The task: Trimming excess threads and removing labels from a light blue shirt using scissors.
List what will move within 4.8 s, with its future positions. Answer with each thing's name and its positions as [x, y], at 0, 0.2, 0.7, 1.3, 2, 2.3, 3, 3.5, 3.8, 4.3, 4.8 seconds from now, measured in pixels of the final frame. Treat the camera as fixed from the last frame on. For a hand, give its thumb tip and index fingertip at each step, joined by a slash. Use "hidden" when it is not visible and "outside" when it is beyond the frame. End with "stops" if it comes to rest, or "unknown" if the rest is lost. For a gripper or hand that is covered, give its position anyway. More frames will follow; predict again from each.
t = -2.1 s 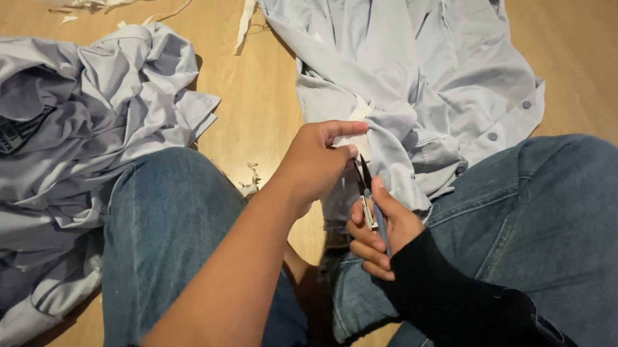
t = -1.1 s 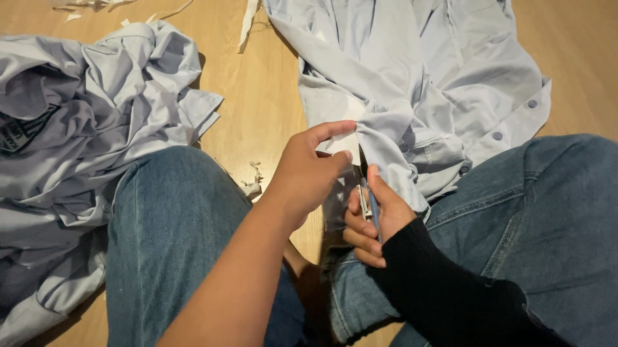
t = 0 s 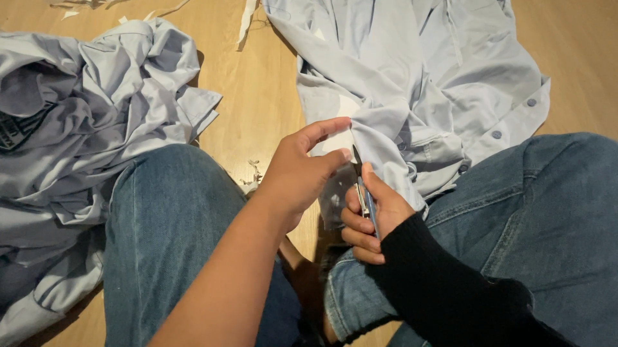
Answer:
blue-handled thread snips: [364, 191] [364, 190] [366, 190] [367, 186] [366, 187] [367, 183] [368, 181] [368, 176] [367, 176] [364, 178] [361, 178]
left hand: [346, 154]/[345, 122] [342, 153]/[342, 123] [343, 159]/[343, 126] [344, 165]/[345, 132] [346, 166]/[344, 132] [346, 171]/[343, 132] [349, 170]/[346, 132] [351, 172]/[346, 135] [355, 179]/[351, 142] [346, 141]/[338, 134] [334, 144]/[338, 144]
right hand: [368, 163]/[354, 206] [368, 162]/[355, 206] [373, 164]/[359, 209] [371, 160]/[361, 206] [371, 162]/[361, 207] [369, 156]/[364, 203] [371, 154]/[363, 201] [373, 151]/[363, 196] [373, 151]/[364, 197] [368, 151]/[360, 199] [366, 149]/[357, 199]

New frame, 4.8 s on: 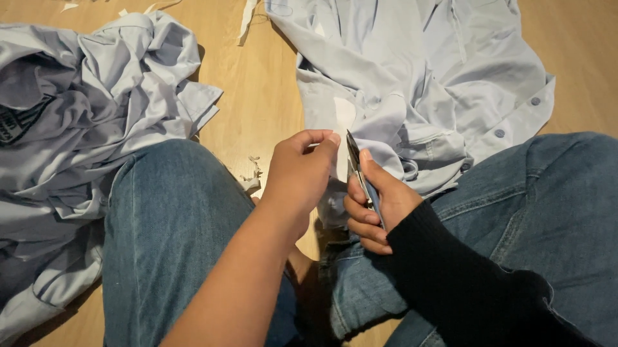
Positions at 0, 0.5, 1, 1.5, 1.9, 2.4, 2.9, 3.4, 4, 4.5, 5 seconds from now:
left hand: [335, 140]/[339, 140] [341, 133]/[347, 142] [345, 123]/[351, 126] [341, 132]/[345, 135] [340, 137]/[346, 138] [341, 137]/[346, 138] [351, 145]/[355, 146] [348, 148]/[353, 149] [349, 164]/[359, 167] [354, 145]/[358, 156] [339, 153]/[346, 165]

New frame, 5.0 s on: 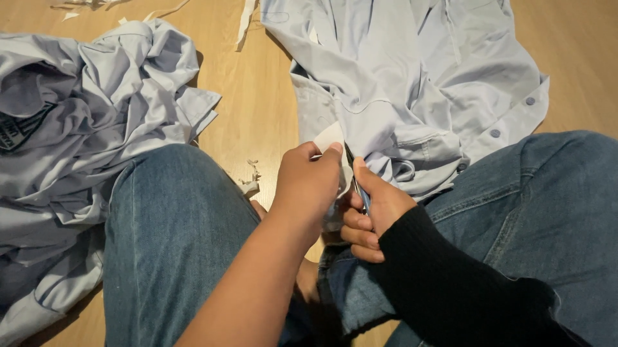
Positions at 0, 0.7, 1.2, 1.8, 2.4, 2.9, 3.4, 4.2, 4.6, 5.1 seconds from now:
blue-handled thread snips: [359, 186] [358, 182] [351, 171] [349, 169] [363, 175] [365, 120] [385, 126] [376, 185] [372, 184] [363, 188]
left hand: [335, 154]/[343, 166] [342, 159]/[344, 156] [330, 147]/[341, 153] [326, 151]/[333, 158] [323, 151]/[329, 146] [355, 170]/[355, 172] [341, 156]/[343, 160] [341, 174]/[337, 149] [347, 179]/[339, 147] [344, 167]/[337, 149]
right hand: [358, 157]/[353, 203] [356, 153]/[354, 199] [352, 146]/[358, 199] [343, 147]/[339, 196] [355, 140]/[366, 205] [349, 144]/[372, 151] [358, 129]/[362, 155] [379, 161]/[374, 222] [364, 163]/[366, 215] [352, 164]/[358, 216]

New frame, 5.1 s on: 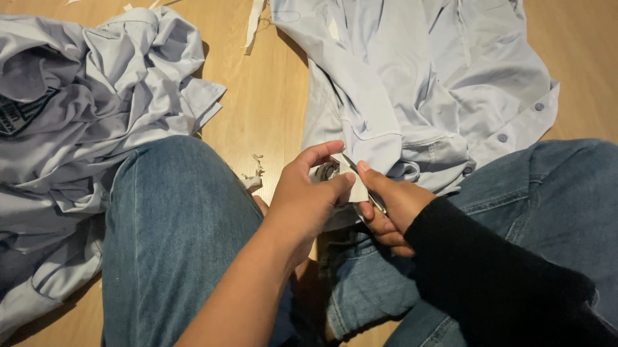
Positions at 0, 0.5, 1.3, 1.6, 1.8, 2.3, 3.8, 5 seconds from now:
left hand: [352, 166]/[345, 147] [341, 167]/[337, 150] [343, 167]/[332, 148] [347, 168]/[333, 147] [345, 165]/[331, 145] [341, 169]/[330, 143] [340, 171]/[326, 145] [343, 181]/[328, 154]

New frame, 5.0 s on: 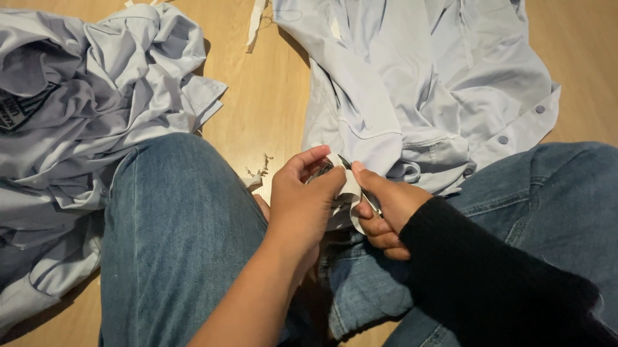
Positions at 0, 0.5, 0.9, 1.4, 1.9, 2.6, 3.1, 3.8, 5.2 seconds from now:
blue-handled thread snips: [365, 191] [366, 191] [363, 187] [365, 181] [354, 177] [350, 180] [351, 181] [347, 180] [389, 141]
left hand: [345, 182]/[329, 154] [333, 155]/[320, 161] [328, 160]/[326, 163] [327, 158]/[329, 166] [318, 163]/[325, 169] [321, 166]/[325, 177] [321, 167]/[324, 179] [322, 170]/[324, 180] [329, 178]/[319, 182]
right hand: [354, 160]/[363, 213] [353, 162]/[364, 214] [354, 161]/[364, 210] [354, 159]/[370, 204] [341, 153]/[361, 195] [339, 159]/[351, 199] [341, 162]/[353, 201] [336, 160]/[349, 199] [377, 110]/[376, 168]

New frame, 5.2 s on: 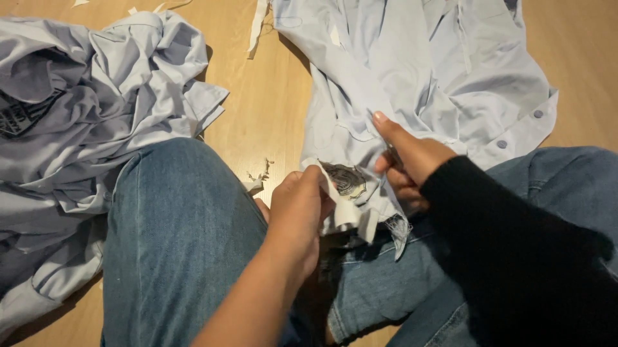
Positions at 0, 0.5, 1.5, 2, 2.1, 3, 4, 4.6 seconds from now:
blue-handled thread snips: [389, 145] [356, 131] [387, 168] [385, 157] [388, 155] [356, 175] [343, 180] [350, 182]
left hand: [331, 181]/[321, 185] [328, 169]/[335, 180] [324, 155]/[344, 166] [324, 145]/[324, 149] [320, 151]/[321, 152] [314, 161]/[317, 153] [317, 164]/[316, 153] [318, 171]/[315, 157]
right hand: [378, 114]/[376, 171] [337, 151]/[350, 159] [363, 163]/[356, 177] [361, 161]/[358, 177] [364, 154]/[362, 181] [342, 154]/[356, 202] [329, 158]/[345, 206] [335, 160]/[354, 203]

